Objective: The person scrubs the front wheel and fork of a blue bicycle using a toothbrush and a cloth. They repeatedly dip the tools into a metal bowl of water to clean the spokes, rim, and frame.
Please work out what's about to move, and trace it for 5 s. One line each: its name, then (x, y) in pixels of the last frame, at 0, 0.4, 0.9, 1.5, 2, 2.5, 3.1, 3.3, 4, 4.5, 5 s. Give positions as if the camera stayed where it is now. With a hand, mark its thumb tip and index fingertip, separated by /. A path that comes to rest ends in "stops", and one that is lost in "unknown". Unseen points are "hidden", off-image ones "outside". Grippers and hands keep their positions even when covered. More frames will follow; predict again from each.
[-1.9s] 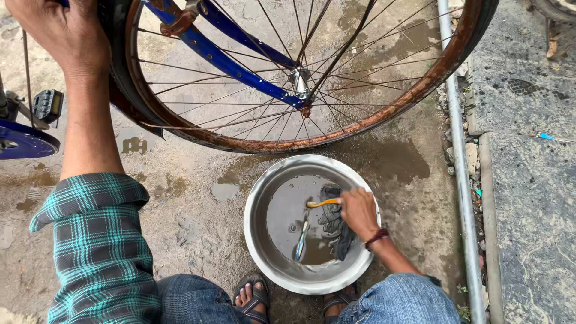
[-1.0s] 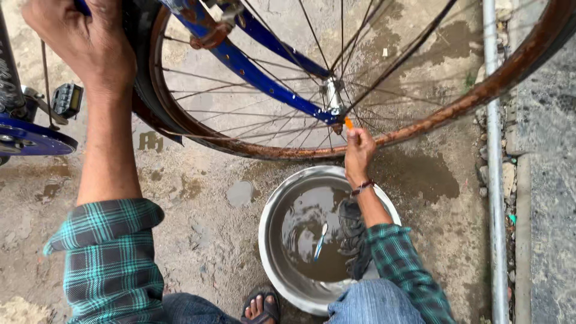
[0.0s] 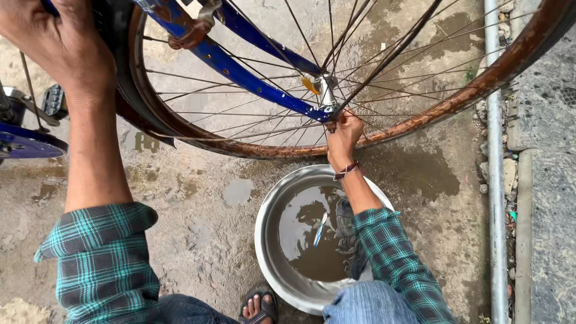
orange toothbrush: (320, 97) (335, 125) (320, 207) (306, 101) (297, 102) (308, 156) (332, 98) (325, 152) (342, 111) (325, 172) (390, 120)
left hand: outside/(76, 14) outside outside outside outside outside/(64, 17) outside outside outside/(81, 6) outside outside
right hand: (338, 121)/(337, 127) (337, 116)/(334, 116) (340, 211)/(339, 215) (301, 115)/(299, 123) (302, 119)/(294, 127) (314, 177)/(309, 187) (347, 123)/(337, 133) (333, 162)/(326, 166) (353, 130)/(357, 122) (335, 184)/(334, 184) (398, 139)/(393, 123)

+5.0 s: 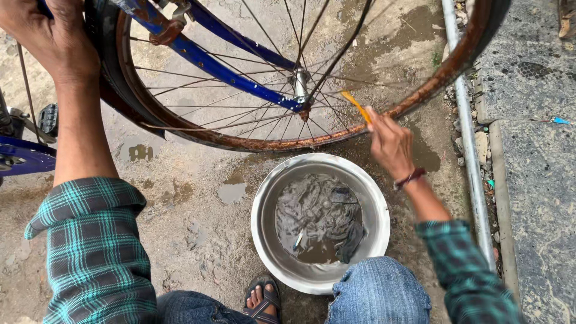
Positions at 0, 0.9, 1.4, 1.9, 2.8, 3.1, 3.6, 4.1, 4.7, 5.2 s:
orange toothbrush: (362, 111) (318, 115) (320, 99) (319, 218) outside outside outside (315, 226) outside outside
left hand: (66, 2)/(69, 11) (47, 10)/outside (68, 7)/(67, 15) unknown
right hand: (371, 127)/(364, 113) (342, 121)/(323, 111) (355, 120)/(339, 104) (339, 227)/(319, 213) (180, 37)/outside (184, 64)/(177, 21) (136, 32)/outside (308, 219)/(309, 204) outside outside

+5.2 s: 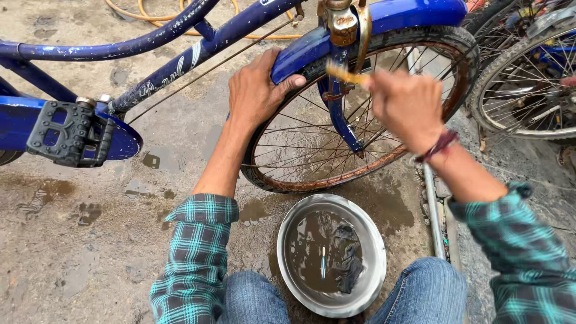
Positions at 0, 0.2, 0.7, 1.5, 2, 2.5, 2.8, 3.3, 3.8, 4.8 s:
orange toothbrush: (355, 78) (352, 98) (347, 97) (351, 139) (350, 124) (312, 246) (352, 102) (343, 86) (309, 152) (420, 30)
left hand: (308, 79)/(283, 51) (308, 82)/(283, 53) (307, 80)/(283, 52) (307, 78)/(281, 49) (303, 81)/(279, 72) (308, 82)/(278, 54) (310, 79)/(282, 55) (281, 61)/(282, 60) (280, 61)/(281, 60) (315, 89)/(287, 60)
right hand: (369, 76)/(378, 87) (375, 82)/(379, 88) (370, 82)/(380, 84) (365, 126)/(369, 133) (376, 136)/(383, 142) (314, 246)/(315, 249) (343, 122)/(337, 129) (336, 87)/(326, 102) (300, 176)/(298, 177) (461, 37)/(421, 22)

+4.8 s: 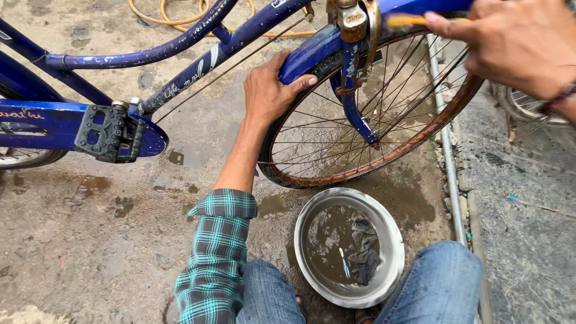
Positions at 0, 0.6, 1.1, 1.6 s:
orange toothbrush: (419, 21) (386, 9) (397, 36) hidden
right hand: (459, 26)/(419, 12) (444, 27)/(401, 9) (407, 59)/(402, 30) (372, 24)/(374, 31)

